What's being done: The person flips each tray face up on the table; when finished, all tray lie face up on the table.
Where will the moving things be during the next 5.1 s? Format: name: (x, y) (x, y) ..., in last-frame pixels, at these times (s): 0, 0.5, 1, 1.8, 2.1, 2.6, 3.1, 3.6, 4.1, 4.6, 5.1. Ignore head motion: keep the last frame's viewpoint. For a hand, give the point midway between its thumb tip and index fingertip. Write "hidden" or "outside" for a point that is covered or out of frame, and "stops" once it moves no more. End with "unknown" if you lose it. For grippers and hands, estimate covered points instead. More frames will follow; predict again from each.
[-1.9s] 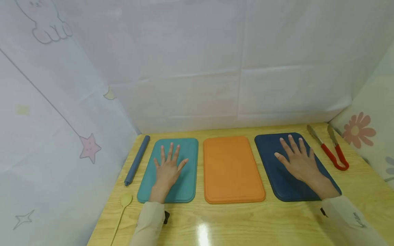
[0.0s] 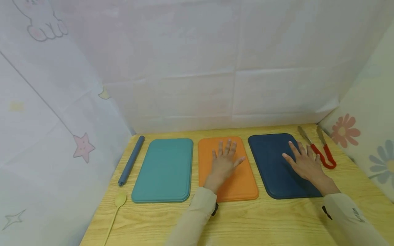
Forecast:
left hand: (235, 150) (252, 153) (264, 157) (268, 165) stops

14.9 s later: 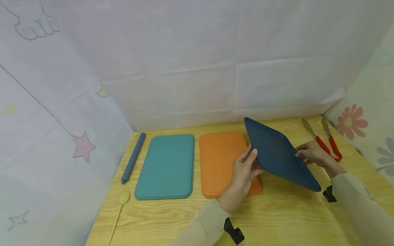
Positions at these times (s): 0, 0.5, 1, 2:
dark blue tray: (278, 154) (284, 159) (291, 161) hidden
right hand: (291, 153) (297, 153) (305, 151) unknown

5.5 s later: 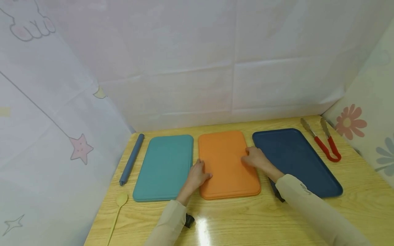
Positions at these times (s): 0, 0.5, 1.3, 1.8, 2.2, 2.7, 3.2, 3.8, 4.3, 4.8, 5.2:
orange tray: (227, 163) (227, 164) (228, 162) (227, 160) (227, 159) (227, 156) (225, 153) (222, 149) stops
left hand: (203, 167) (203, 167) (204, 165) (204, 164) (206, 172) (212, 184) (211, 184) (212, 179) (217, 174) (218, 169) (217, 168)
right hand: (239, 155) (242, 152) (244, 146) (241, 140) (239, 136) (236, 131) (232, 127) (225, 121) (221, 119) (218, 118) (216, 117)

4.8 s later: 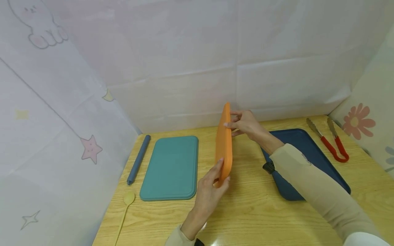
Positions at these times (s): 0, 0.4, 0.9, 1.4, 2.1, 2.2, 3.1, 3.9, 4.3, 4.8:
orange tray: (224, 147) (225, 147) (224, 147) (224, 149) (220, 151) (219, 151) (223, 155) (230, 164) stops
left hand: (221, 169) (221, 167) (221, 166) (220, 165) (207, 163) (204, 163) (195, 161) (196, 153) (197, 156) (198, 161)
right hand: (222, 118) (220, 118) (218, 118) (215, 120) (214, 123) (219, 127) (238, 156) (245, 158) (247, 157) (248, 155)

